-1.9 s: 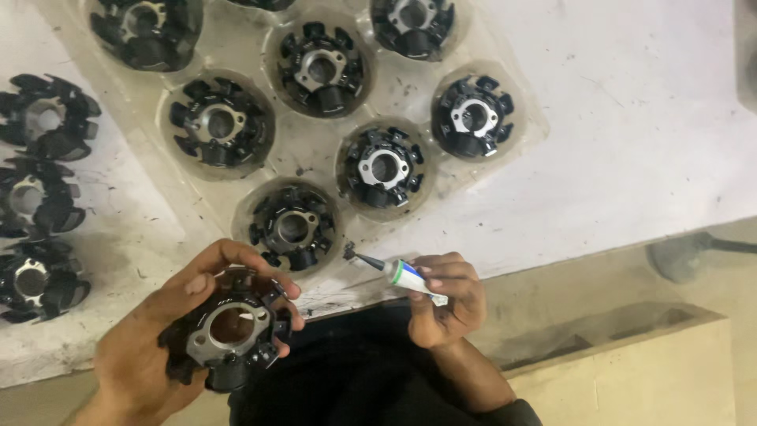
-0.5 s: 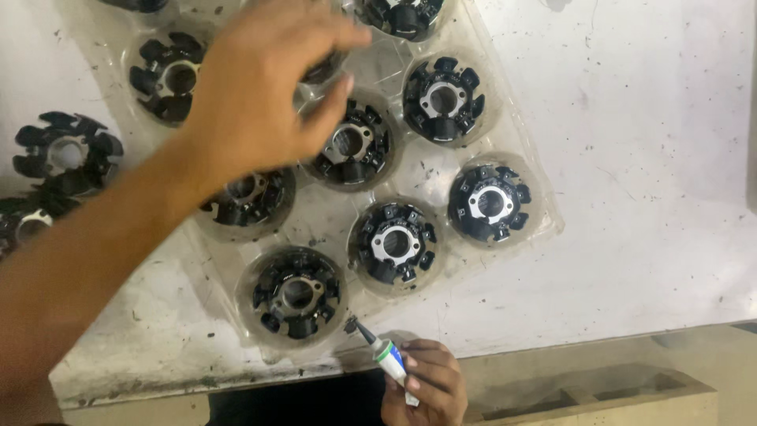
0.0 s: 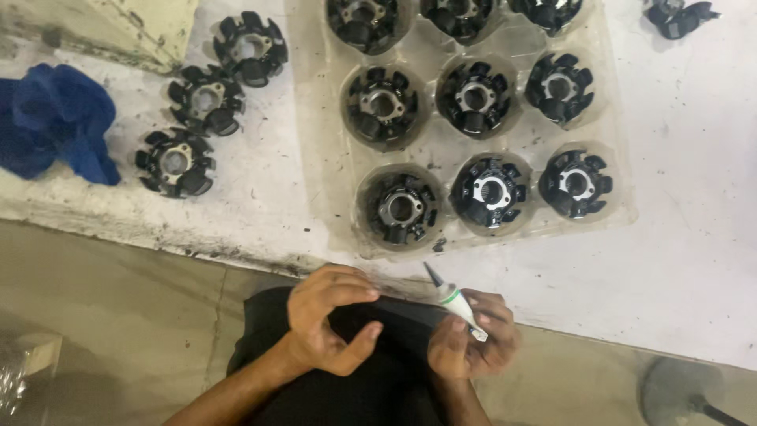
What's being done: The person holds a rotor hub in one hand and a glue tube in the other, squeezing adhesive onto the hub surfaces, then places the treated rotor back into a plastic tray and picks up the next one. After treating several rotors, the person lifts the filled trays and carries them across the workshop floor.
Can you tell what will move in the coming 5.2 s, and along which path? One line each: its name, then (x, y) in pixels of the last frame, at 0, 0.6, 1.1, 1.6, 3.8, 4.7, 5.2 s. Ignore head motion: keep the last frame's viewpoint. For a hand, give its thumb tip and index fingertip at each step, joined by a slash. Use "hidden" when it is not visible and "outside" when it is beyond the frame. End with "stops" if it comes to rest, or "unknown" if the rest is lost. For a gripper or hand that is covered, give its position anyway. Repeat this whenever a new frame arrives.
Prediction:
glue tube: (457, 305) (220, 275) (28, 136) (15, 166) stops
clear plastic tray of rotors: (471, 77) (471, 77) (471, 77) (472, 88) (429, 76) (743, 207) (690, 215)
black rotor hub: (458, 12) (458, 12) hidden hidden (448, 18) (745, 178) hidden
left hand: (379, 317)/(370, 290) (236, 272)/(237, 255) (24, 131)/(30, 133) (193, 233)/(171, 254) (348, 247)/(346, 241) (578, 189)/(566, 177) (565, 271)/(565, 223)
right hand: (464, 315)/(483, 314) (355, 327)/(377, 308) (587, 258)/(620, 256) (645, 147)/(622, 131) unknown

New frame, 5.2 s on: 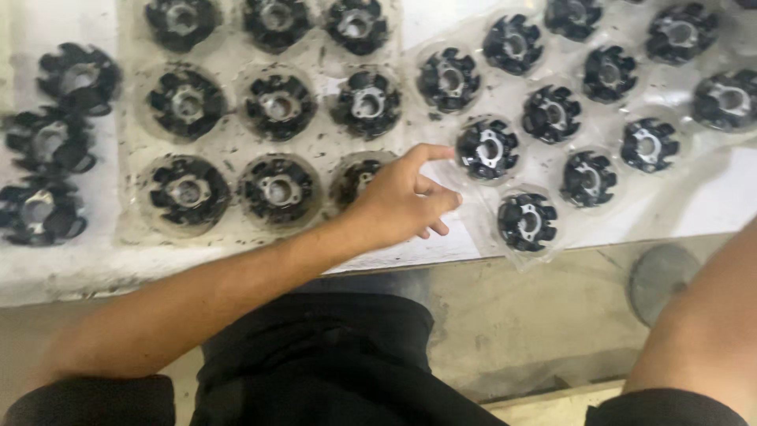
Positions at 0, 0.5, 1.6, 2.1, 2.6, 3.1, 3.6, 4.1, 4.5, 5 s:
glue tube: outside outside outside (249, 290) (323, 259) (331, 273) (300, 311) (302, 333) (306, 340) (308, 341)
clear plastic tray of rotors: (534, 115) (495, 135) stops
black rotor hub: (187, 192) (187, 192) (187, 192) (187, 192) (203, 195) (114, 305) (131, 284) (150, 305) (158, 310) (167, 302)
left hand: (450, 202)/(446, 159) (40, 236)/(10, 227) outside (259, 308)/(234, 271) (242, 224)/(200, 207) (122, 361)/(112, 271) (112, 318)/(148, 253) (156, 332)/(174, 268) (166, 332)/(186, 268) (168, 327)/(188, 268)

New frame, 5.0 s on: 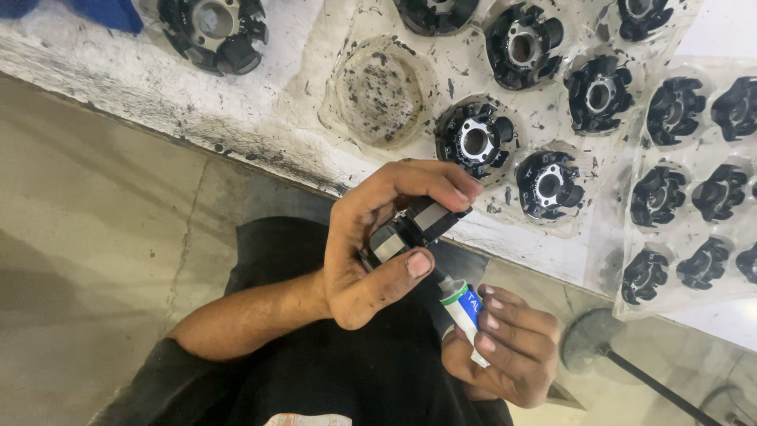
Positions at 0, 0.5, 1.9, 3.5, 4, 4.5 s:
glue tube: (464, 309) (463, 308) (475, 307) (512, 274) (501, 265) (472, 311)
black rotor hub: (412, 230) (409, 223) (412, 222) (396, 93) stops
black rotor hub: (435, 7) (435, 7) (435, 7) (432, 20) (399, 173) (422, 252)
left hand: (420, 261)/(449, 204) (405, 246)/(433, 196) (368, 190)/(426, 171) (449, 57)/(442, 4) (394, 236)/(380, 106) (430, 292)/(455, 235)
right hand: (463, 320)/(483, 330) (466, 321)/(484, 330) (480, 314)/(505, 334) (529, 288)/(543, 273) (514, 273)/(533, 245) (482, 321)/(511, 344)

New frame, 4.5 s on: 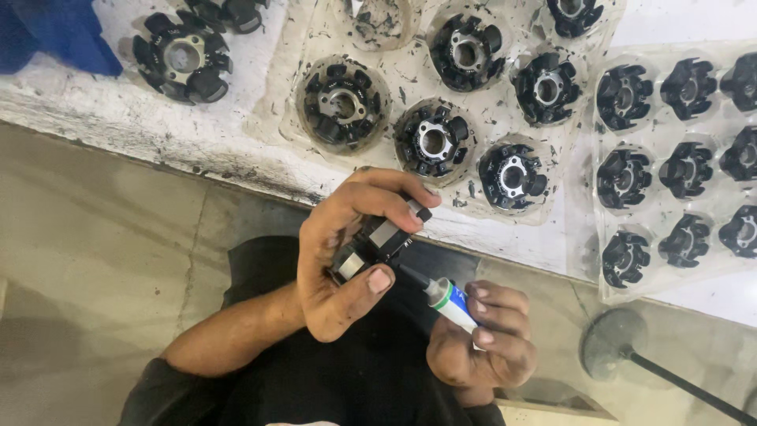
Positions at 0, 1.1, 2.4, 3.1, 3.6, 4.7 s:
glue tube: (451, 303) (443, 300) (453, 292) (489, 292) (448, 277) (496, 279)
black rotor hub: (378, 240) (374, 237) (380, 225) (371, 134) (381, 14) (383, 17)
black rotor hub: (465, 53) (465, 53) (465, 53) (465, 53) (465, 53) (434, 193)
left hand: (384, 273)/(405, 220) (384, 265)/(405, 216) (336, 202)/(383, 173) (328, 96)/(381, 89) outside (424, 256)/(379, 116)
right hand: (461, 312)/(490, 331) (458, 307)/(476, 328) (457, 303)/(484, 324) (495, 300)/(530, 321) (452, 284)/(477, 295) (499, 288)/(526, 294)

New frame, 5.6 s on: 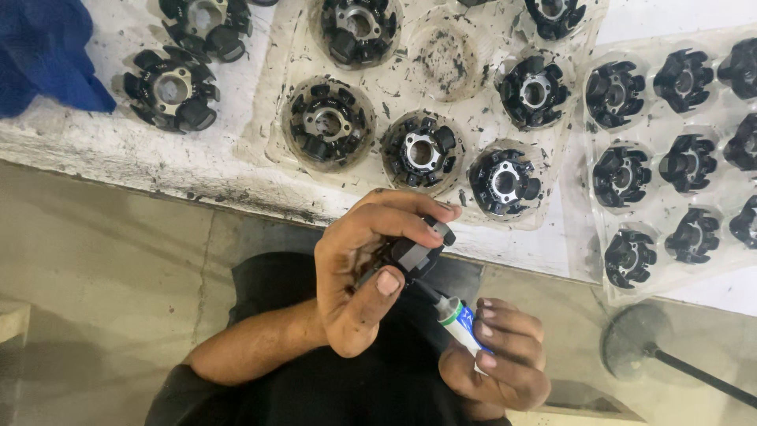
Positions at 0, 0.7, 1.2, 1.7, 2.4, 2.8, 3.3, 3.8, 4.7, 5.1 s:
glue tube: (461, 324) (455, 317) (457, 318) (480, 313) (468, 305) (507, 320) (491, 322) (514, 319) (491, 305) (477, 307)
black rotor hub: (408, 252) (414, 247) (403, 250) (400, 242) (402, 236) (400, 212) (456, 63) stops
black rotor hub: (533, 92) (533, 92) (533, 92) (533, 92) (533, 92) (533, 92) (533, 92) (549, 94) (472, 240) (430, 246)
left hand: (391, 275)/(423, 241) (394, 249)/(425, 232) (371, 236)/(410, 219) (357, 223)/(399, 191) (356, 210)/(401, 190) (343, 172)/(396, 160) (446, 36)/(447, 28) (543, 130)/(512, 97) (419, 267)/(448, 175) (424, 263)/(445, 205)
right hand: (466, 338)/(493, 353) (468, 325)/(480, 343) (466, 323)/(487, 346) (483, 320)/(515, 345) (470, 308)/(500, 336) (510, 321)/(542, 343) (500, 332)/(537, 352) (521, 330)/(556, 348) (504, 306)/(524, 295) (483, 311)/(520, 330)

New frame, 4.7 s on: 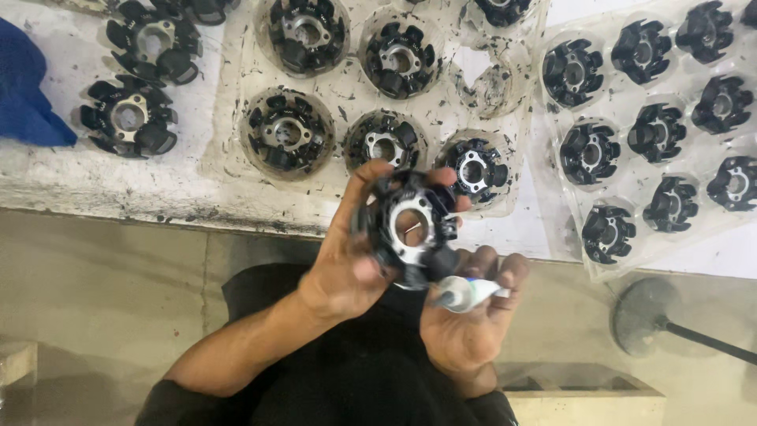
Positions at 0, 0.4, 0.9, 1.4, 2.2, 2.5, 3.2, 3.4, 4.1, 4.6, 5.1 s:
glue tube: (467, 293) (454, 297) (441, 296) (445, 296) (450, 285) (448, 284) (470, 290) (502, 285) (500, 281) (508, 261) (477, 271)
black rotor hub: (409, 228) (365, 240) (366, 243) (364, 224) (362, 217) (363, 219) (360, 201) (392, 115) (494, 79) stops
black rotor hub: (383, 144) (383, 144) (383, 144) (383, 144) (383, 144) (383, 144) (383, 144) (383, 144) (383, 144) (399, 156) (329, 201)
left hand: (369, 262)/(396, 168) (376, 258)/(397, 198) (387, 266)/(402, 218) (383, 241)/(400, 206) (326, 206)/(368, 173) (328, 204)/(372, 177) (308, 171)/(376, 151) (354, 72)/(406, 67) (481, 78)/(497, 64) (427, 193)/(398, 157) (314, 258)/(317, 142)
right hand: (478, 292)/(500, 280) (461, 300)/(498, 316) (449, 304)/(475, 327) (456, 301)/(477, 321) (455, 293)/(487, 314) (457, 288)/(484, 311) (476, 293)/(514, 315) (506, 298)/(544, 312) (509, 291)/(537, 307) (522, 274)/(546, 263) (481, 283)/(511, 279)

